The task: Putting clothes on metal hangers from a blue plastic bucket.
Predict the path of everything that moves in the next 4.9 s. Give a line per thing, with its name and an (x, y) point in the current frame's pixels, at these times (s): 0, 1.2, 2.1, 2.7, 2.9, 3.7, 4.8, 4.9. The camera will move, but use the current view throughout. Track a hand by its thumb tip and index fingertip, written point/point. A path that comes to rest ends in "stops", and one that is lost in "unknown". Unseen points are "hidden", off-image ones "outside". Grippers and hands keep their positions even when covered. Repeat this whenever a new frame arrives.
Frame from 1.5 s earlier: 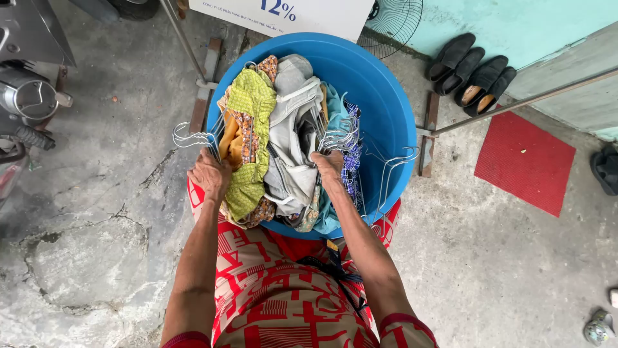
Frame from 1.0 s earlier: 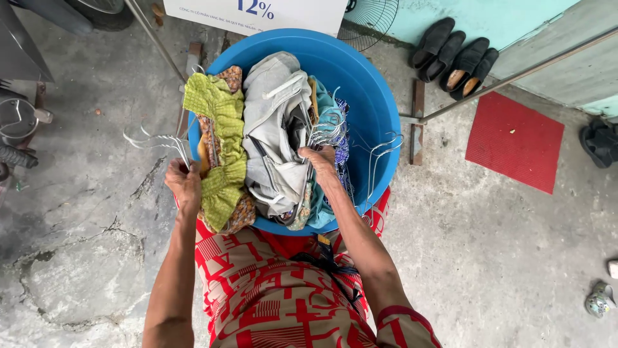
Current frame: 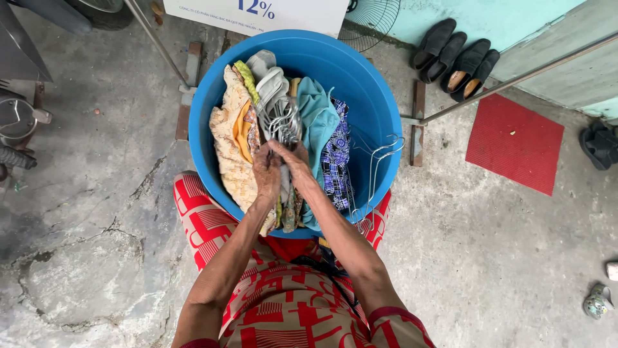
bunch of metal hangers: (267, 130) (281, 140) (269, 128) (265, 125) (271, 117) (268, 112) (259, 113) (259, 116)
bunch of metal hangers: (284, 128) (310, 139) stops
lime green garment: (249, 85) (265, 90) (269, 157) (267, 155) (271, 154) (272, 151) (275, 156) (274, 157)
brown floral garment: (255, 135) hidden hidden hidden hidden hidden (266, 169) (263, 172)
light grey garment: (272, 97) (277, 118) stops
left hand: (276, 156)/(273, 145) (289, 155)/(286, 150) (264, 169)/(259, 156) (260, 210)/(258, 209) (260, 224)/(262, 220) (265, 189)/(260, 183) (234, 181)/(229, 173) (234, 150)/(230, 143)
right hand: (269, 146)/(286, 138) (300, 164)/(310, 156) (263, 121)/(257, 121) (261, 115)/(255, 115) (265, 106)/(259, 106) (261, 110)/(258, 100) (257, 121)/(259, 116) (255, 125)/(255, 120)

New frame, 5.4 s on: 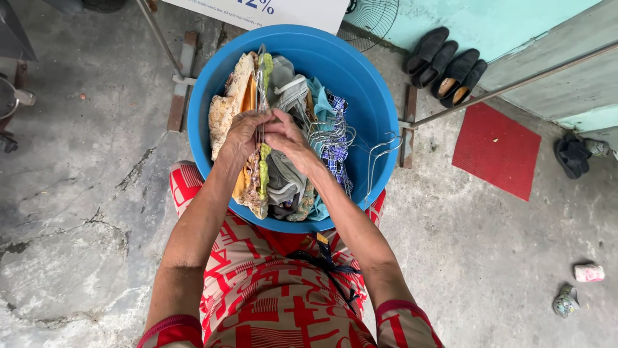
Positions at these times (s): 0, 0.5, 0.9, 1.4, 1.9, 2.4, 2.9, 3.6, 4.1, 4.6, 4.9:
bunch of metal hangers: (262, 111) (247, 99) (249, 107) (256, 107) (255, 102) (253, 101) (253, 106) (238, 111) (244, 175) (255, 195) (240, 214)
lime green garment: (265, 155) (263, 142) (268, 141) (279, 152) (274, 149) (273, 188) (258, 120) stops
orange and cream patterned garment: (235, 121) (230, 131) (225, 125) (230, 125) (226, 125) (229, 125) (225, 130) (236, 153) stops
brown floral garment: (253, 174) (256, 166) (258, 164) (264, 167) (259, 171) (261, 169) (262, 165) (258, 174) (252, 133) stops
left hand: (269, 114)/(270, 113) (251, 91)/(256, 93) (249, 90)/(255, 91) (257, 96)/(262, 97) (260, 98)/(268, 99) (258, 96)/(263, 96) (252, 91)/(257, 89) (243, 98)/(247, 95) (245, 165)/(254, 162) (256, 187)/(264, 190) (244, 221)/(259, 220)
right hand: (268, 136)/(273, 110) (266, 166)/(263, 147) (279, 167)/(277, 162) (309, 186)/(308, 183) (283, 187)/(288, 186) (289, 250)/(285, 253) (266, 176)/(277, 175) (264, 189)/(271, 184) (258, 205)/(249, 200) (284, 160)/(283, 156) (281, 156)/(277, 154)

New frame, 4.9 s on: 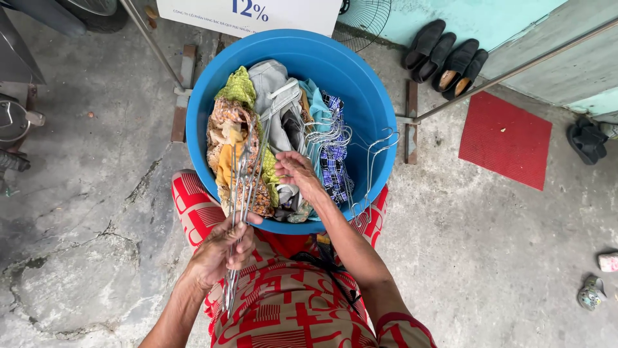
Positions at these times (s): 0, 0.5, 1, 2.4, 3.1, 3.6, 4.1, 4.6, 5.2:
bunch of metal hangers: (239, 217) (252, 230) (245, 223) (193, 170) (223, 163) (260, 155) (272, 148) (363, 129) (368, 170)
orange and cream patterned garment: (228, 159) (218, 159) (231, 145) (238, 174) (235, 149) (224, 148) stops
brown floral garment: (243, 145) (243, 145) (243, 145) (243, 145) (259, 161) (254, 157) stops
left hand: (244, 224)/(259, 223) (266, 249)/(271, 245) (251, 258)/(254, 254) (186, 215)/(204, 223) (229, 203)/(241, 202) (269, 164)/(273, 167) (287, 174)/(290, 174) (349, 195)/(347, 180) (300, 195)/(304, 198)
right hand: (281, 158)/(278, 156) (242, 156)/(239, 133) (267, 91)/(268, 89) (247, 186)/(247, 188) (249, 193)/(245, 176) (293, 156)/(310, 148) (280, 159)/(277, 151) (369, 129)/(365, 121) (370, 151)/(370, 152)

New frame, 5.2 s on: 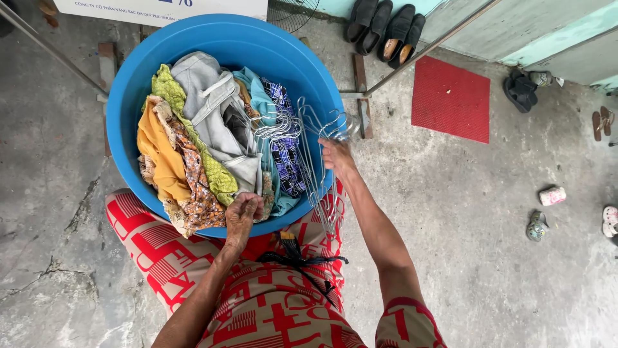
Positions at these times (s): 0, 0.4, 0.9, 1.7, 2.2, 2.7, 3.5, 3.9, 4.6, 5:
bunch of metal hangers: (266, 130) (266, 130) (266, 130) (227, 131) (219, 147) (222, 143) (220, 141) (202, 141) (207, 144) (208, 144)
light grey garment: (218, 116) (218, 116) (218, 116) (203, 113) (196, 121) (196, 120) (196, 119) (188, 126) (188, 121) (180, 124)
white and charcoal garment: hidden hidden hidden (243, 186) (228, 196) (222, 192) (217, 185) (230, 154) (202, 160) (202, 160)
left hand: (255, 198)/(260, 200) (248, 204)/(253, 206) (243, 150)/(242, 138) (236, 147)/(232, 147) (229, 156)/(225, 156) (224, 174)/(218, 160) (233, 175)/(219, 163) (221, 175)/(209, 163) (223, 180)/(207, 166) (209, 185)/(201, 177)
right hand: (321, 139)/(321, 140) (317, 146)/(330, 136) (281, 165)/(284, 153) (249, 222)/(248, 197) (250, 178)/(254, 165) (219, 152)/(224, 148) (233, 156)/(229, 150) (265, 147)/(263, 142) (208, 148)/(213, 152) (197, 132)/(197, 132)

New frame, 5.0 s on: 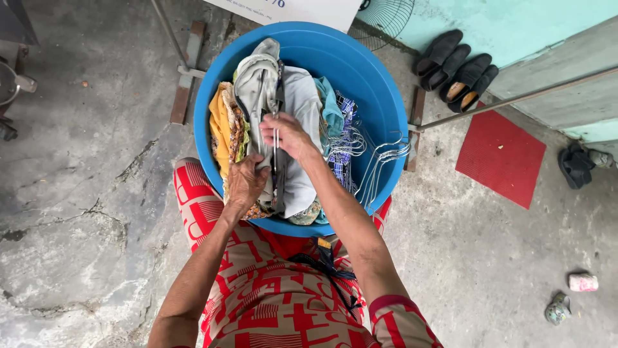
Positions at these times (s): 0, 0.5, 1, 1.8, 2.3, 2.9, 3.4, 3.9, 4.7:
bunch of metal hangers: (276, 130) (284, 126) (291, 112) (292, 106) (290, 108) (290, 109) (316, 124) (308, 115) (312, 128)
light grey garment: (259, 106) (262, 117) (261, 126) (263, 118) (263, 116) (263, 94) stops
white and charcoal garment: (300, 130) (300, 130) (300, 130) (300, 130) (300, 130) (300, 130) (300, 130) (300, 130) (304, 163)
royal blue garment: hidden hidden hidden hidden hidden hidden (289, 139) (286, 158) (270, 150)
left hand: (266, 169)/(262, 159) (276, 190)/(275, 180) (246, 192)/(248, 180) (272, 174)/(275, 149) (280, 168)/(285, 154) (284, 166)/(288, 147) (295, 175)/(291, 167) (287, 199)/(289, 194) (289, 167)/(284, 148)
right hand: (268, 118)/(265, 118) (273, 110)/(272, 112) (287, 91)/(283, 93) (287, 90)/(282, 89) (289, 87)/(284, 87) (292, 90)/(286, 87) (318, 107)/(317, 105) (313, 94)/(312, 94) (318, 111)/(314, 108)

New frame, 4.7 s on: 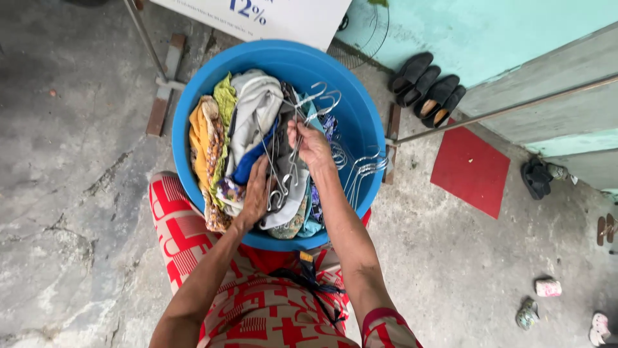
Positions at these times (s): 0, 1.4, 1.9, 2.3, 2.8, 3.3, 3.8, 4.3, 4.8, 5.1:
bunch of metal hangers: (294, 137) (282, 117) (283, 116) (291, 122) (307, 168) (307, 197) (312, 205) (304, 206) (295, 203) (285, 203)
white and charcoal garment: (288, 174) (272, 163) (275, 165) (280, 163) (277, 151) stops
left hand: (270, 176)/(266, 157) (271, 182)/(262, 172) (260, 196)/(261, 186) (244, 200)/(258, 194) (247, 202)/(249, 192) (245, 202)/(245, 191) (206, 165)/(209, 154) (288, 141)/(278, 125) (253, 135)/(252, 138) (257, 122)/(255, 124)
right hand: (300, 120)/(295, 117) (289, 98)/(283, 100) (288, 98)/(285, 96) (297, 105)/(294, 104) (309, 149)/(299, 151) (318, 183)/(310, 187) (325, 202)/(315, 208) (313, 217)/(301, 222) (308, 209)/(296, 215) (289, 218)/(285, 221)

